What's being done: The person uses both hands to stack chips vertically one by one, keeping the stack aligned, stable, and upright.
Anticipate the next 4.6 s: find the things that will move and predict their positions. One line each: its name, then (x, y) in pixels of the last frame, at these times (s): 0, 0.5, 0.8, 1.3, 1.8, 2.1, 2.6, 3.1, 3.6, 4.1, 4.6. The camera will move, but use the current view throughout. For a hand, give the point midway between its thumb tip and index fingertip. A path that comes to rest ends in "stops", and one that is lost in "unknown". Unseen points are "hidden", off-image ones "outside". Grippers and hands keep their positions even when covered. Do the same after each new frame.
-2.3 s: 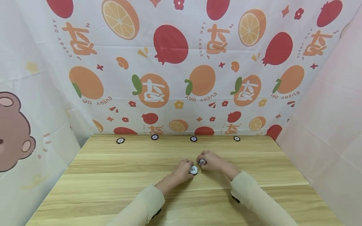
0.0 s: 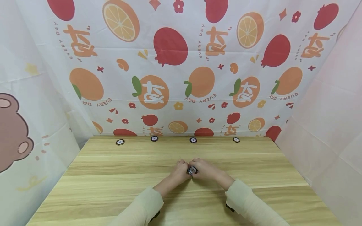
black poker chip with white centre: (236, 140) (236, 140) (236, 140) (236, 140) (236, 140) (236, 140) (236, 140) (236, 140) (233, 144) (218, 155) (214, 157)
right hand: (180, 172) (184, 166) (198, 157) (215, 151) (221, 149) (221, 149) (222, 148) (222, 147) (221, 149) (209, 160) (203, 159)

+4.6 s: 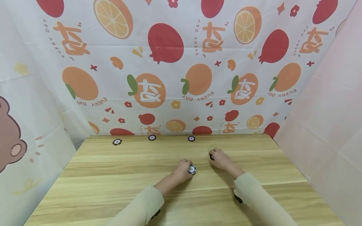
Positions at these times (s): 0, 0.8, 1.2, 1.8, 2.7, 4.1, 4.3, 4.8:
black poker chip with white centre: (212, 156) (210, 158) (207, 160) (201, 163) (193, 168) stops
right hand: (201, 158) (198, 161) (194, 163) (188, 166) (180, 171) (179, 172) (179, 171) (182, 170)

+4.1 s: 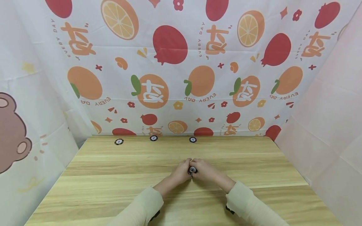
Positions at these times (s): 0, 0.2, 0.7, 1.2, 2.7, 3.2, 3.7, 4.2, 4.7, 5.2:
purple poker chip with white centre: (193, 140) (193, 140) (193, 140) (193, 140) (200, 148) (200, 149) (202, 150) (202, 152) (202, 153) (202, 155)
right hand: (181, 172) (181, 172) (184, 170) (192, 156) (190, 149) (190, 151) (191, 153) (190, 156) (191, 157) (190, 159)

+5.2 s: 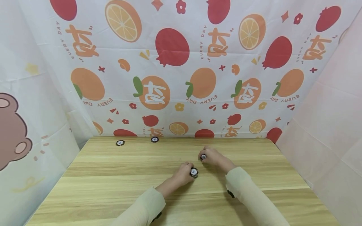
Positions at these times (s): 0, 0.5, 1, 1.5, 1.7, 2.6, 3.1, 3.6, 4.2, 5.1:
purple poker chip with white centre: (203, 157) (201, 160) (200, 163) (200, 165) (199, 166) (194, 170) stops
left hand: (185, 175) (185, 175) (185, 175) (185, 175) (184, 175) (181, 175) (181, 175) (178, 174) (169, 165) (148, 147)
right hand: (191, 161) (188, 164) (186, 167) (187, 169) (186, 169) (181, 173) stops

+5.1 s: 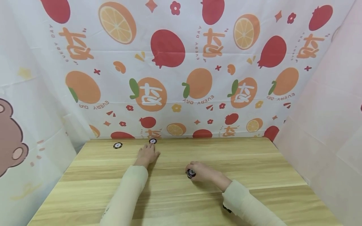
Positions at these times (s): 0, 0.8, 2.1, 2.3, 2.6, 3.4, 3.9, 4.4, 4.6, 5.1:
purple poker chip with white centre: (153, 141) (156, 149) (164, 156) (166, 158) (170, 161) (182, 167) (186, 169) (191, 171) stops
left hand: (146, 149) (145, 149) (155, 158) (158, 160) (162, 163) (174, 165) (180, 167) (184, 169) (185, 169) (187, 170)

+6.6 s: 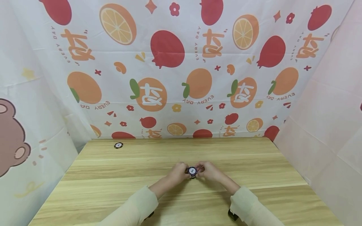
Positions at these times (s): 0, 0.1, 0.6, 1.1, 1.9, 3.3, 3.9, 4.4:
black poker chip with white centre: (119, 145) (119, 145) (119, 145) (119, 145) (119, 145) (128, 151) (144, 152) (153, 156)
left hand: (180, 176) (180, 176) (176, 177) (156, 168) (114, 150) (119, 153) (135, 154) (145, 158)

